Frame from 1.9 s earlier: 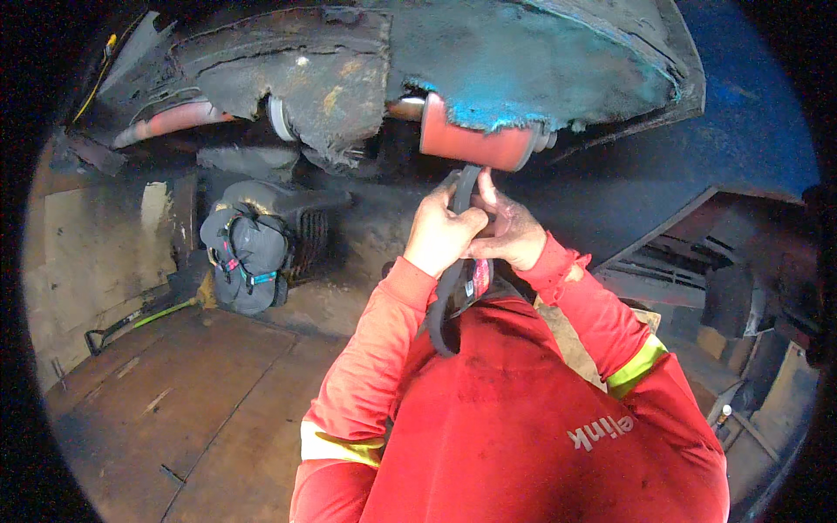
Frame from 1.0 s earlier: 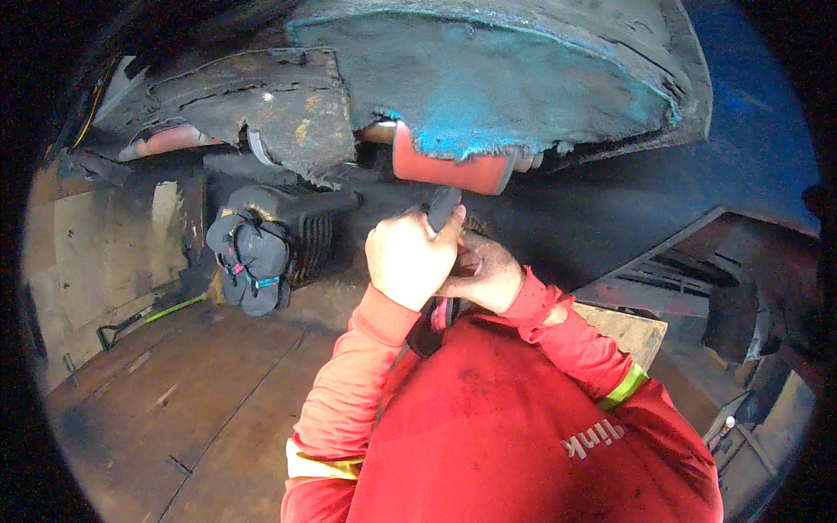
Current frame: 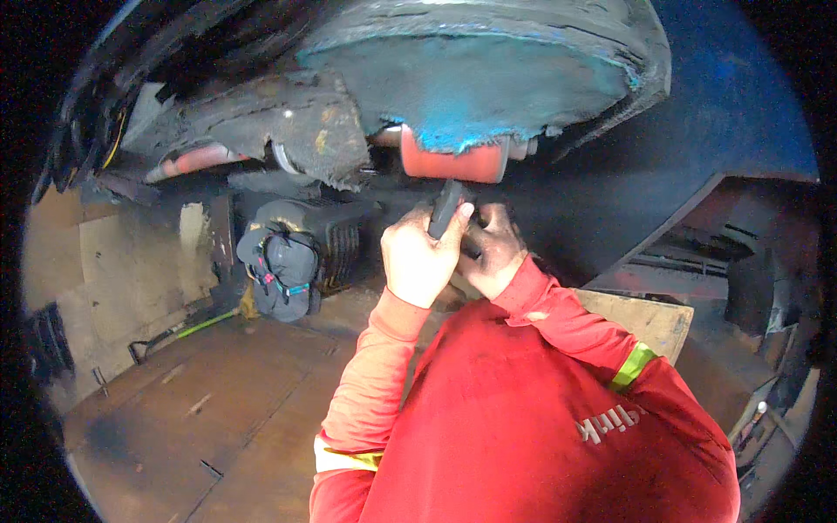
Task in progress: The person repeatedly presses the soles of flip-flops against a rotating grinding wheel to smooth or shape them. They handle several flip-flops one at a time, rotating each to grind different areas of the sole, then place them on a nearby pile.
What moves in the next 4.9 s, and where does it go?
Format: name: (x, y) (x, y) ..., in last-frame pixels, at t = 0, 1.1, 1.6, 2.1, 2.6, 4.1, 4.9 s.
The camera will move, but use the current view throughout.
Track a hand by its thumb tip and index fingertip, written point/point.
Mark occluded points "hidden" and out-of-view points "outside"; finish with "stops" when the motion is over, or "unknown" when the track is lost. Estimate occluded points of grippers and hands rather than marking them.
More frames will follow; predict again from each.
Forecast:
black flip-flop with red and green strap: (452, 216) (457, 207) (455, 206) (455, 210) (460, 209) (421, 208) (445, 211)
left hand: (468, 213)/(454, 213) (469, 203)/(452, 215) (469, 202)/(449, 210) (470, 212)/(447, 215) (475, 210)/(454, 215) (425, 222)/(413, 211) (445, 217)/(433, 219)
right hand: (453, 256)/(453, 224) (459, 246)/(458, 219) (456, 250)/(456, 218) (455, 248)/(452, 206) (462, 246)/(457, 208) (450, 185)/(431, 192) (479, 189)/(452, 199)

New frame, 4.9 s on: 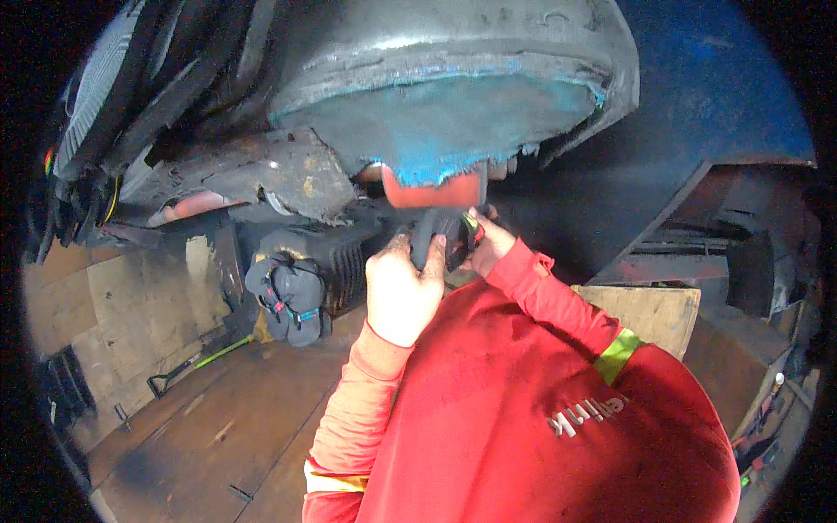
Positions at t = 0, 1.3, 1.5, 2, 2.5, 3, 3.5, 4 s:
black flip-flop with red and green strap: (438, 233) (432, 235) (421, 245) (442, 235) (428, 258) (424, 282) (429, 297) (445, 272)
left hand: (436, 242)/(426, 244) (433, 253)/(420, 257) (434, 271)/(416, 264) (446, 249)/(431, 236) (435, 284)/(421, 282) (430, 318)/(420, 320) (427, 367)/(413, 343) (434, 336)/(439, 287)
right hand: (470, 205)/(445, 217) (460, 209)/(439, 224) (445, 217)/(430, 230) (468, 209)/(449, 222) (461, 215)/(439, 228) (455, 238)/(434, 244) (454, 252)/(452, 217) (465, 221)/(456, 206)

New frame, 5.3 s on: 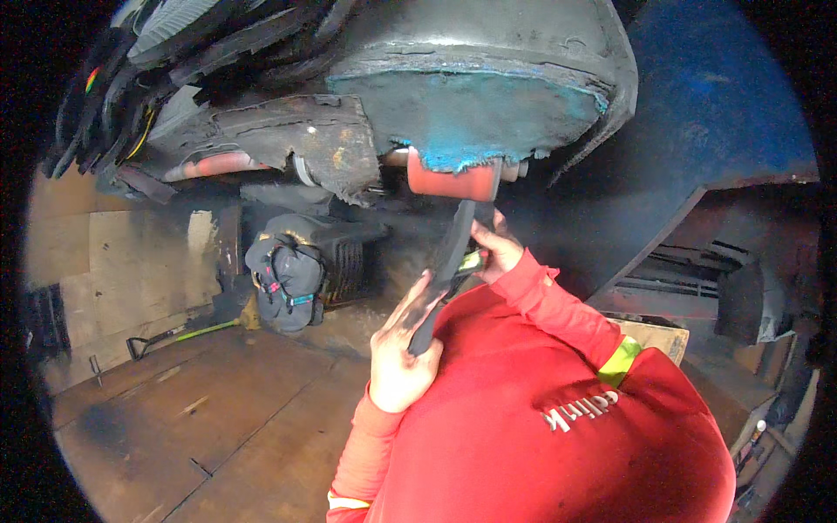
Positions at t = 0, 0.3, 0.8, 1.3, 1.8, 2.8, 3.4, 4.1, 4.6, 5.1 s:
black flip-flop with red and green strap: (447, 268) (438, 285) (453, 261) (446, 250) (460, 242) (465, 252) (470, 271) (453, 254) (468, 271) (474, 273)
left hand: (424, 337)/(434, 290) (428, 362)/(385, 289) (480, 246)/(477, 225) (465, 282)/(444, 238) (462, 252)/(455, 230) (473, 287)/(456, 238) (486, 231)/(483, 210) (460, 251)/(447, 246) (470, 225)/(450, 236) (476, 220)/(457, 227)
right hand: (471, 226)/(469, 207) (458, 247)/(475, 206) (472, 204)/(454, 206) (455, 248)/(453, 219) (474, 215)/(447, 225) (468, 246)/(463, 220) (483, 204)/(469, 203) (450, 299)/(464, 219) (455, 276)/(449, 236) (457, 271)/(456, 221)

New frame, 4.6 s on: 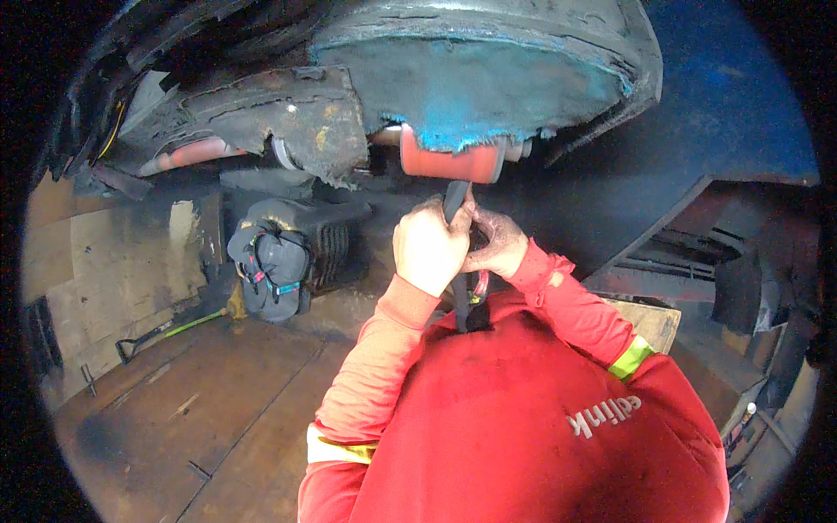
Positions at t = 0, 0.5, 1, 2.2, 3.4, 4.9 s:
black flip-flop with red and green strap: (464, 255) (471, 257) (448, 218) (443, 217) (456, 217) (460, 212)
left hand: (466, 207)/(444, 219) (473, 202)/(452, 209) (457, 216)/(449, 199) (461, 214)/(426, 225) (474, 215)/(459, 207) (475, 216)/(459, 215)
right hand: (451, 262)/(443, 218) (452, 256)/(449, 202) (429, 269)/(432, 225) (427, 266)/(428, 225) (449, 261)/(458, 215) (454, 260)/(462, 209)

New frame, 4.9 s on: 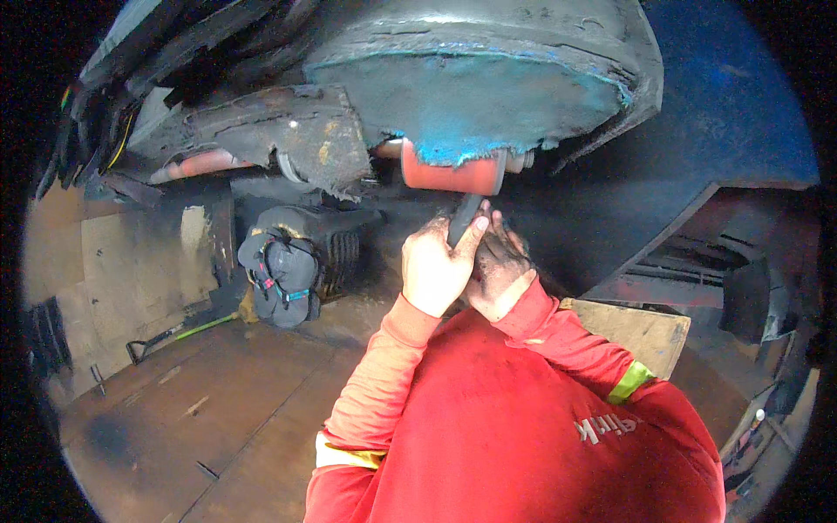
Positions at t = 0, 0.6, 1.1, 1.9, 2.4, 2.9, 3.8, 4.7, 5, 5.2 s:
black flip-flop with red and green strap: (464, 222) (477, 217) (407, 308) hidden hidden hidden hidden hidden hidden hidden
black flip-flop with thin yellow-green strap: (292, 263) (292, 263) (292, 263) (292, 263) (292, 263) (292, 263) (290, 277) (443, 234) (441, 218) (449, 212)
left hand: (480, 227)/(464, 226) (472, 242)/(458, 223) (371, 312)/(369, 285) (272, 327)/(283, 305) (314, 368)/(324, 360) (313, 322)/(323, 320) (316, 306)/(322, 305) (459, 251)/(441, 231) (458, 229)/(435, 215) (468, 216)/(445, 221)
right hand: (459, 270)/(467, 219) (458, 261)/(463, 222) (463, 315)/(453, 275) unknown

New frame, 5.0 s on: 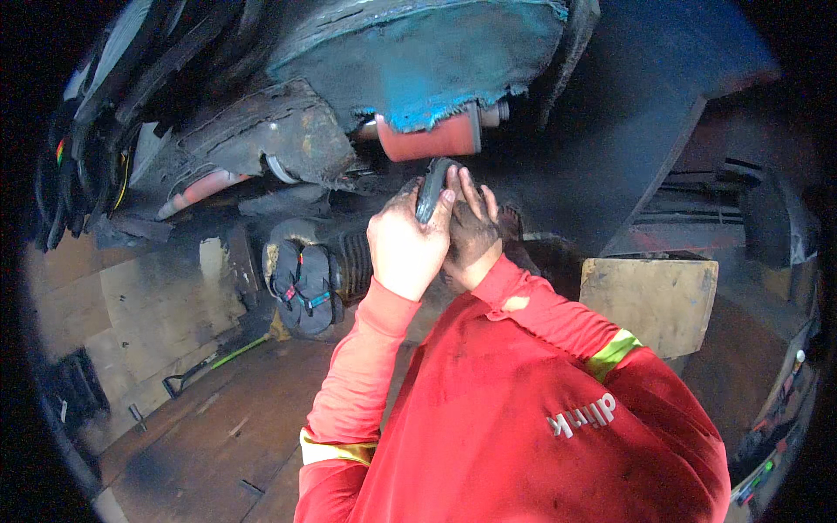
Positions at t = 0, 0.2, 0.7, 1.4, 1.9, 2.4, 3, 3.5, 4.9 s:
black flip-flop with thin yellow-green strap: (434, 191) (442, 185) (446, 199) (457, 204) (461, 204) (430, 227) (456, 204) (449, 215) (436, 209)
left hand: (450, 196)/(427, 189) (458, 183)/(438, 194) (459, 206)/(438, 197) (469, 205)/(447, 207) (474, 214)/(453, 201) (447, 261)/(409, 226) (463, 224)/(464, 197) (463, 244)/(447, 194) (438, 255)/(432, 190)
right hand: (436, 233)/(431, 190) (436, 239)/(440, 187) (443, 243)/(439, 192) (455, 241)/(445, 193) (453, 241)/(445, 194) (472, 179)/(442, 178) (468, 182)/(451, 193) (466, 177)/(444, 188) (465, 174)/(439, 182)

